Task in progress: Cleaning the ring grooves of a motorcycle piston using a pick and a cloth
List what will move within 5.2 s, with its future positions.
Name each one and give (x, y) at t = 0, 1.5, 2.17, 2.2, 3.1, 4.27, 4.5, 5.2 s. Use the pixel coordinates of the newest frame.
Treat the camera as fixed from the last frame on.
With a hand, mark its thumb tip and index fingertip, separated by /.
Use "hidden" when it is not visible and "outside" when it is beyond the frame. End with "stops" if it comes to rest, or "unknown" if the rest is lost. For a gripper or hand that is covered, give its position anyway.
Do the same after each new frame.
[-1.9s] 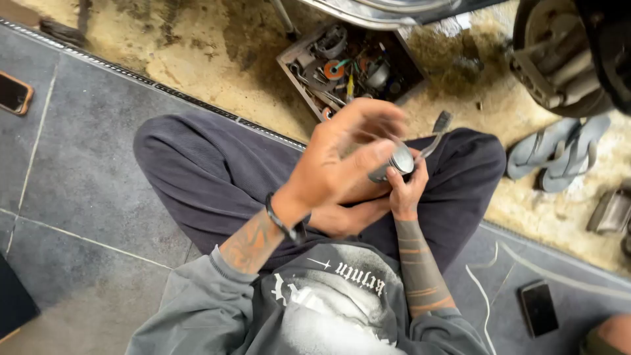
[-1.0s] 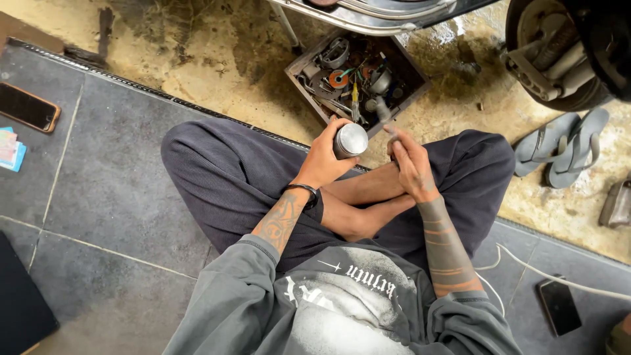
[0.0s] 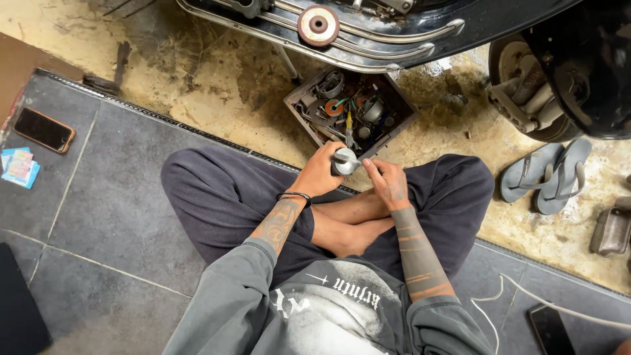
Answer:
silver metal piston: (343, 162) (385, 150) (326, 167) (326, 170) (337, 166) stops
small gray cleaning brush: (357, 163) (400, 178) (349, 158) (350, 158) (360, 166) (360, 160) (356, 168) (355, 164)
left hand: (342, 176)/(346, 148) (379, 169)/(391, 135) (324, 184)/(330, 152) (322, 185)/(327, 153) (339, 179)/(338, 151) stops
right hand: (365, 161)/(371, 178) (420, 179)/(392, 186) (352, 162)/(370, 168) (354, 160)/(372, 168) (361, 166)/(377, 173) (365, 160)/(375, 172) (357, 166)/(370, 175) (358, 163)/(371, 174)

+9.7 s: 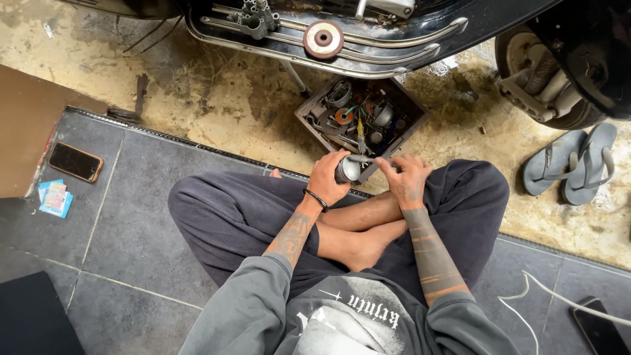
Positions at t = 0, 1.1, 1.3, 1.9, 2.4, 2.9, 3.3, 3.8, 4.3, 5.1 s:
silver metal piston: (348, 170) (343, 164) (342, 163) (342, 167) (339, 165) (343, 168) (340, 169) (341, 171) (336, 169) (335, 166)
small gray cleaning brush: (374, 161) (367, 168) (371, 165) (372, 164) (375, 161) (371, 164) (374, 163) (366, 167) (371, 164) (360, 163)
left hand: (346, 183)/(350, 153) (359, 177)/(343, 150) (359, 176)/(341, 149) (352, 172)/(344, 152) (347, 166)/(345, 151) (346, 169)/(346, 147) (340, 169)/(344, 146) (344, 172)/(346, 154) (339, 171)/(345, 150) (334, 161)/(342, 149)
right hand: (380, 158)/(388, 170) (371, 170)/(386, 174) (376, 164)/(389, 174) (378, 161)/(387, 170) (379, 161)/(389, 167) (374, 166)/(382, 172) (376, 162)/(386, 168) (368, 167)/(379, 170) (374, 163)/(384, 168) (363, 162)/(371, 169)

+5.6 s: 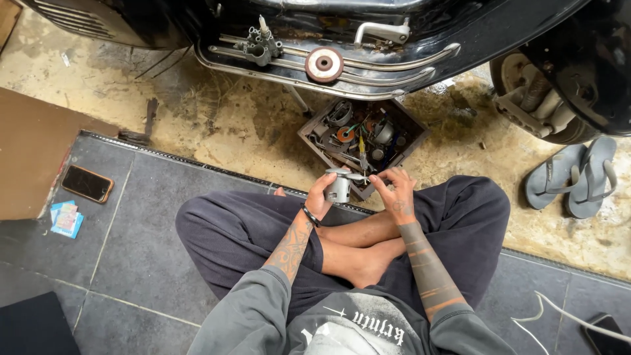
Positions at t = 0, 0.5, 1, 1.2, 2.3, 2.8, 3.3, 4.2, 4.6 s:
right hand: (371, 177)/(378, 185) (367, 179)/(374, 185) (373, 179)/(380, 184) (365, 182)/(372, 186) (365, 183)/(372, 187) (371, 180)/(376, 185) (361, 185)/(368, 188) (370, 180)/(374, 185) (368, 183)/(373, 188)

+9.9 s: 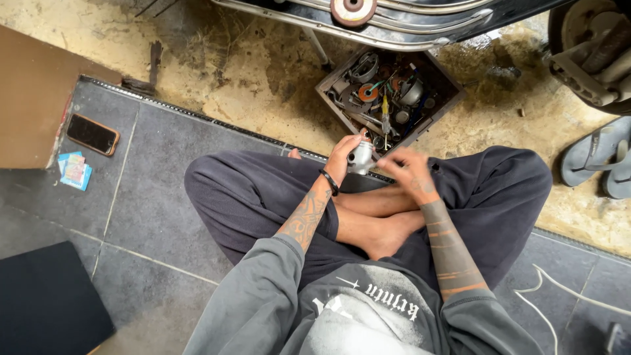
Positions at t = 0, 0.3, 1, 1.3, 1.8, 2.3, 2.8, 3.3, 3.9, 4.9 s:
silver metal piston: (360, 157) (357, 153) (343, 141) (342, 142) (335, 144) (341, 150) (334, 148) (333, 150) (334, 152) (350, 155)
small gray cleaning brush: (375, 165) (376, 166) (372, 153) (367, 161) (358, 164) (358, 173) (362, 168) (349, 171) (364, 171) (367, 165)
left hand: (367, 141)/(372, 138) (353, 131)/(362, 139) (330, 122)/(334, 127) (335, 126)/(328, 130) (324, 135)/(327, 125) (331, 134)/(341, 128) (320, 133)/(334, 126) (319, 135)/(331, 123) (319, 137)/(331, 126) (344, 135)/(352, 133)
right hand: (376, 161)/(383, 164) (379, 161)/(384, 165) (379, 162)/(377, 155) (372, 173)/(370, 160) (371, 183)/(362, 168) (361, 180)/(357, 170) (376, 185)/(369, 172) (349, 186)/(346, 176) (376, 186)/(365, 171) (377, 178)/(367, 165)

